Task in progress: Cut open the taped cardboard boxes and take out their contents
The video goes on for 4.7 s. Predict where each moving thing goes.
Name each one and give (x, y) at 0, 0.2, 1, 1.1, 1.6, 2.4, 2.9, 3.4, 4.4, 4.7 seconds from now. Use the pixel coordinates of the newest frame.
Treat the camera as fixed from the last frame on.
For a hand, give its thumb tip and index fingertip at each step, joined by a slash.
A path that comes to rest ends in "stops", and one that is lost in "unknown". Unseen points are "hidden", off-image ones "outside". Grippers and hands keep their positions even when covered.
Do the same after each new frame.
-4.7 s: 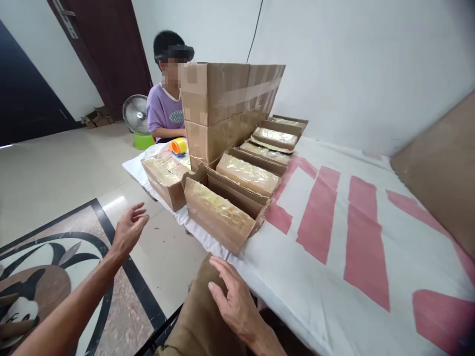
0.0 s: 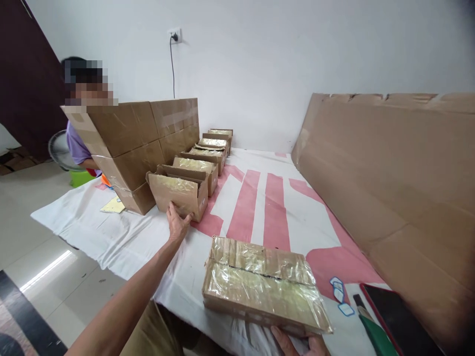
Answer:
small taped cardboard box: hidden hidden (226, 293) (225, 290) (236, 296) (225, 297) (222, 292) (230, 293) (237, 308) (243, 311)
green utility knife: (375, 331) (375, 331) (375, 331) (375, 331) (381, 349) (241, 296) (224, 281) (264, 293) (306, 318) (295, 315)
left hand: (190, 214)/(171, 200) (191, 210)/(172, 197) (182, 281)/(181, 253) (182, 283)/(178, 254) (185, 281)/(180, 250) (187, 275)/(195, 250) (188, 279)/(197, 253) (185, 280)/(195, 254) (192, 280)/(196, 250) (235, 305)/(246, 284)

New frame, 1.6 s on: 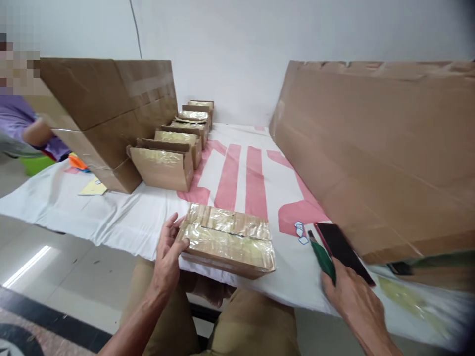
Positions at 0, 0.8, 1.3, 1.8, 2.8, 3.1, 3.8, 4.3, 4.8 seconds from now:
small taped cardboard box: (226, 240) (218, 241) (215, 239) (222, 238) (228, 246) (233, 247) stops
green utility knife: (323, 257) (233, 234) (218, 229) (249, 232) (277, 239) (270, 239) (280, 243) (292, 251) (324, 257)
left hand: (184, 236)/(175, 215) (184, 232)/(189, 212) (185, 236)/(191, 215) (183, 236)/(189, 216) (189, 234)/(190, 211) (227, 244)/(234, 229) (221, 245)/(230, 227) (221, 246)/(232, 228) (220, 247)/(229, 230)
right hand: (327, 270)/(328, 260) (237, 238)/(228, 229) (222, 229)/(216, 226) (252, 230)/(256, 236) (282, 238)/(289, 247) (277, 238)/(284, 245) (288, 244)/(303, 255) (304, 251)/(322, 264) (326, 256)/(323, 261)

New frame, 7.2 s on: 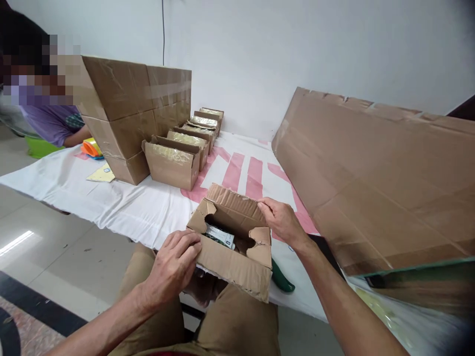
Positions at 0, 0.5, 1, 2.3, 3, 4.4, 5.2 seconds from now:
small taped cardboard box: (232, 242) (230, 247) (228, 245) (232, 225) (233, 202) stops
green and white milk carton: (220, 237) (220, 237) (220, 237) (284, 214) (276, 255) (180, 245) (139, 230)
left hand: (193, 253)/(205, 250) (214, 232)/(217, 240) (206, 235)/(209, 206) (215, 232)/(212, 226) (239, 244)/(234, 213) (170, 230)/(175, 220) (134, 236)/(147, 219)
right hand: (259, 203)/(252, 207) (245, 223)/(244, 216) (249, 219)/(246, 219) (290, 220)/(275, 216) (283, 234)/(275, 250) (223, 257)/(221, 206) (184, 235)/(190, 217)

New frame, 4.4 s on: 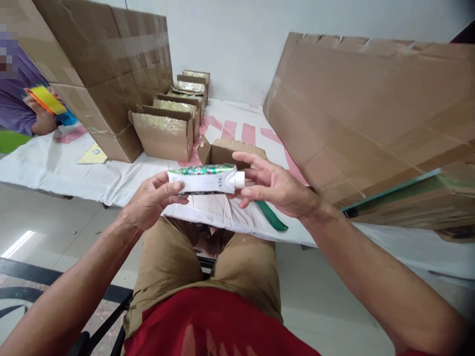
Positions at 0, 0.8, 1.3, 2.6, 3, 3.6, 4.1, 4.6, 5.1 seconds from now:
small taped cardboard box: (232, 156) (232, 156) (232, 156) (232, 156) (255, 167) (193, 173) (160, 163) stops
green and white milk carton: (206, 180) (165, 186) (159, 164) (164, 156) stops
left hand: (187, 184)/(188, 179) (153, 196)/(159, 185) (153, 174)/(153, 167) (202, 187)/(194, 166) (233, 174)/(222, 158) (162, 181)/(149, 171) (134, 162)/(129, 159) (128, 161)/(125, 156) (134, 165)/(115, 156)
right hand: (239, 194)/(230, 159) (198, 191)/(199, 177) (177, 173)/(177, 168) (286, 187)/(290, 175) (287, 179)/(280, 170) (226, 190)/(226, 170) (183, 176)/(185, 156) (182, 187)/(184, 166) (187, 182)/(190, 165)

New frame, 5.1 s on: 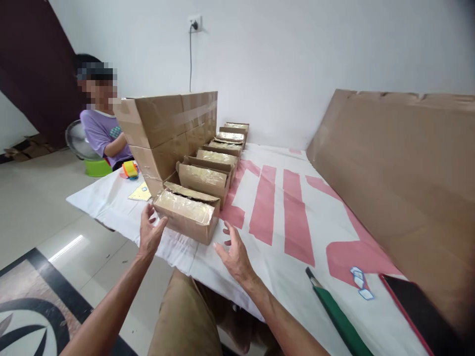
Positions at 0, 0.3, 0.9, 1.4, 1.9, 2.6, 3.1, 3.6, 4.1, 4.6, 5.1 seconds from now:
small taped cardboard box: (188, 212) (208, 213) (243, 242) (243, 246) (247, 244) (247, 244) (247, 244) (247, 244) (219, 239) (188, 210) (187, 211)
small blue-edged white label: (366, 295) (366, 295) (366, 295) (366, 295) (366, 295) (389, 324) (362, 301) (368, 298) stops
left hand: (167, 213)/(153, 201) (182, 227)/(170, 203) outside/(268, 312) (242, 317)/(237, 272) (239, 279)/(253, 254) (243, 268)/(252, 249) (237, 269)/(248, 251) (211, 242)/(197, 213) (191, 234)/(189, 235) (165, 206)/(166, 205) (196, 234)/(171, 216)
right hand: (216, 242)/(222, 220) (219, 232)/(220, 226) (255, 221)/(253, 206) (288, 247)/(262, 246) (287, 283)/(284, 274) (396, 326)/(393, 332) (372, 304)/(365, 306) (349, 302)/(343, 294) (241, 275)/(256, 237) (206, 233)/(218, 210) (213, 248)/(222, 223)

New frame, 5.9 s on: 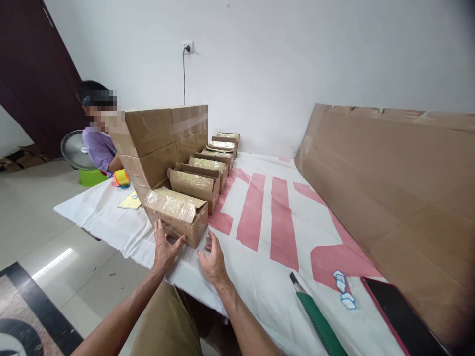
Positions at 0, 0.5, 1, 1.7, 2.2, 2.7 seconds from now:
left hand: (183, 234)/(160, 217) (181, 266)/(185, 251) (178, 273)/(184, 261) (175, 300)/(178, 275) stops
right hand: (201, 252)/(207, 230) (203, 247)/(202, 233) (199, 321)/(192, 286) (193, 331)/(190, 300) (355, 291)/(347, 273) (339, 288)/(328, 270)

